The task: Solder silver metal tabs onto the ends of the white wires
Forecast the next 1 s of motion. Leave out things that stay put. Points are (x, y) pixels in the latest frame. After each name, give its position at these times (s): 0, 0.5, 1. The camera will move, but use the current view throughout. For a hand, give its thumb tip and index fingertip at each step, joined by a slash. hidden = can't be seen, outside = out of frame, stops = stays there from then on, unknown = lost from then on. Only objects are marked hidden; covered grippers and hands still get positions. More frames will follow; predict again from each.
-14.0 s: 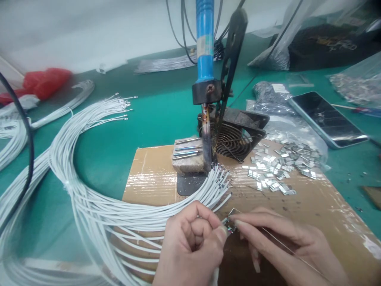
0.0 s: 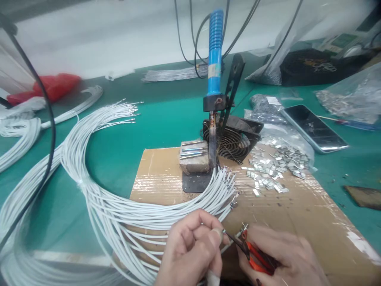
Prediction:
left hand: (230, 220)/(221, 240) (229, 224)/(224, 242) (229, 227)/(226, 246)

